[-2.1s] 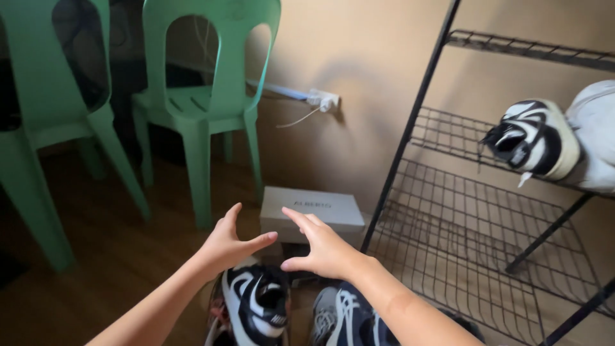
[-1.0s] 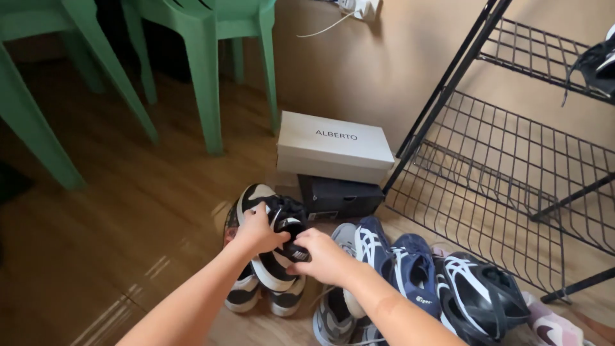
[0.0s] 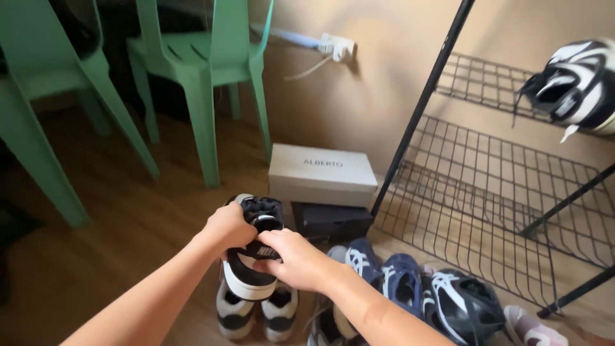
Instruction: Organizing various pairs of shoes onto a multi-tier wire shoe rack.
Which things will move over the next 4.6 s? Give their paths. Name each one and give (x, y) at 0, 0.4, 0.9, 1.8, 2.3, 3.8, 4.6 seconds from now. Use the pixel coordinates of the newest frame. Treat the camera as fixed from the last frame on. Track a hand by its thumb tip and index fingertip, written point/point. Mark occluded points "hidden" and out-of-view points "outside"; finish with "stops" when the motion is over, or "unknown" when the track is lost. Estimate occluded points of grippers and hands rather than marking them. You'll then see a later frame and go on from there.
black and white Nike sneaker: (254, 245) (299, 166) (509, 104) outside outside (608, 63) (609, 47)
left hand: (252, 234)/(239, 219) (286, 168)/(268, 147) (464, 80)/(454, 54) (607, 30)/outside outside outside/(612, 22) outside/(569, 39)
right hand: (255, 268)/(253, 246) (304, 215)/(301, 185) (492, 137)/(542, 76) (597, 112)/outside (597, 106)/outside outside outside

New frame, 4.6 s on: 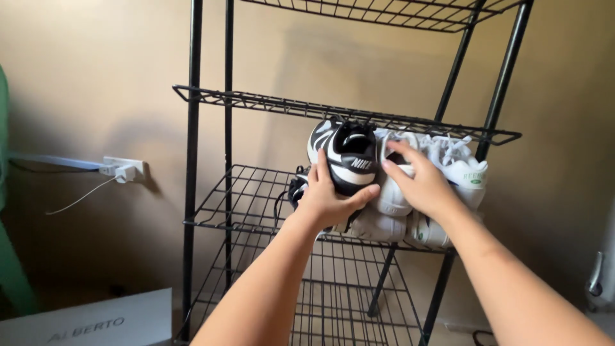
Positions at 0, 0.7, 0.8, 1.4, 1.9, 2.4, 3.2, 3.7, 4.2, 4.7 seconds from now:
black and white Nike sneaker: (346, 156) (342, 134) stops
sneaker with orange laces: outside outside outside outside outside outside outside outside outside (41, 237)
left hand: (374, 196)/(313, 152) (254, 160)/(215, 146) (219, 160)/(187, 148) outside outside outside outside outside outside outside
right hand: (385, 164)/(389, 143) (267, 157)/(279, 135) (234, 166)/(248, 136) outside/(13, 261) outside outside outside outside outside outside

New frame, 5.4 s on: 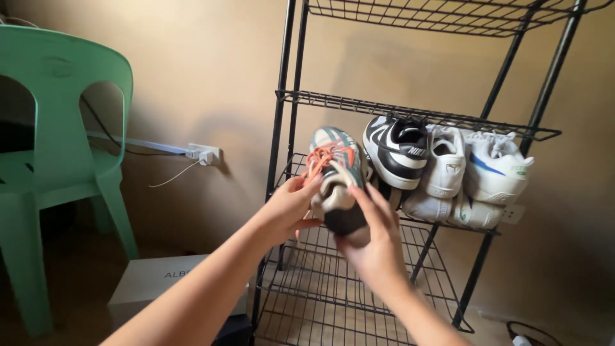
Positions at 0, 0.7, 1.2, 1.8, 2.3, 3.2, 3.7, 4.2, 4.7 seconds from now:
sneaker with orange laces: (338, 178) (334, 165) (337, 162) (332, 158) (333, 180) stops
left hand: (320, 179)/(319, 181) (315, 175)/(322, 174) (319, 174)/(316, 165) (308, 170)/(280, 158) (177, 197)/(150, 175) outside outside outside outside
right hand: (338, 236)/(354, 188) (340, 200)/(322, 170) (337, 197)/(323, 175) (308, 169)/(329, 150) (174, 194)/(211, 164) outside outside outside outside

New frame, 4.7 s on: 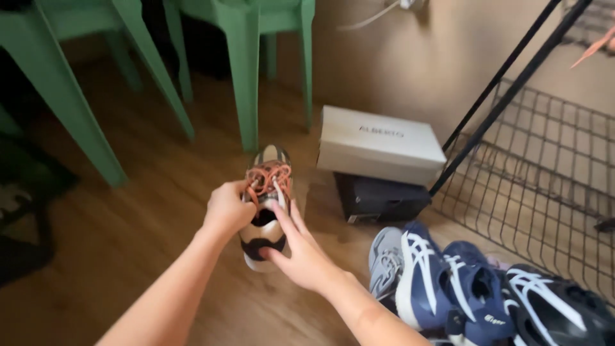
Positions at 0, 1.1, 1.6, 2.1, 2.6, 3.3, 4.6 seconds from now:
sneaker with orange laces: (267, 205) outside outside outside outside outside hidden
left hand: (255, 194)/(255, 182) outside outside outside outside outside (588, 280)/(556, 241)
right hand: (262, 255)/(273, 200) outside outside outside outside outside (586, 286)/(567, 254)

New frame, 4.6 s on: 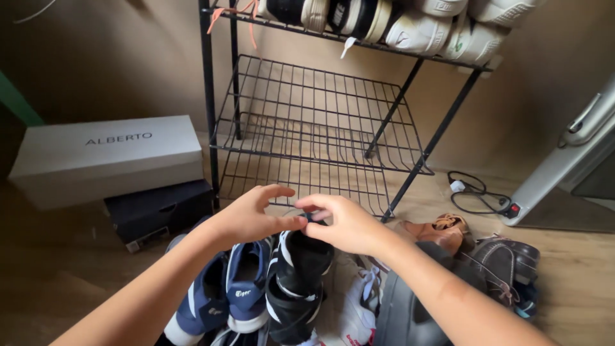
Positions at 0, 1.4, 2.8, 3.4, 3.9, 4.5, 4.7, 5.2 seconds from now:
gray Skechers sneaker: hidden (160, 325) (172, 317) (117, 299) (166, 195) (305, 127) (359, 125) (413, 118)
navy Tiger sneaker with white stripes: (202, 298) (192, 281) (171, 306) stops
left hand: (302, 226)/(291, 194) (225, 265)/(211, 248) (165, 323)/(168, 280) (117, 282)/(142, 248) (170, 194)/(168, 140) (285, 137)/(274, 96) (335, 129)/(326, 100) (420, 131)/(396, 115)
right hand: (308, 230)/(296, 204) (220, 299)/(234, 284) outside/(186, 315) (97, 338)/(146, 278) (160, 249)/(201, 177) (327, 179)/(347, 137) (372, 169)/(392, 132) (417, 160)/(443, 130)

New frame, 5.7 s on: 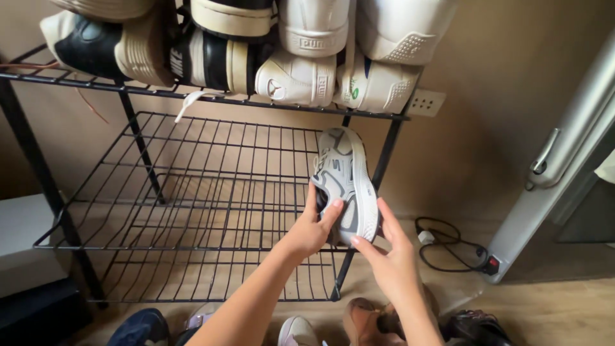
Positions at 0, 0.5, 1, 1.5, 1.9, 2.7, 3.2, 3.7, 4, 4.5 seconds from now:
left hand: (340, 202)/(313, 181) (343, 210)/(304, 187) (272, 182)/(236, 158) outside outside outside outside outside outside outside
right hand: (355, 239)/(380, 200) (350, 226)/(372, 198) (283, 207)/(303, 170) outside/(50, 259) outside outside outside outside outside outside

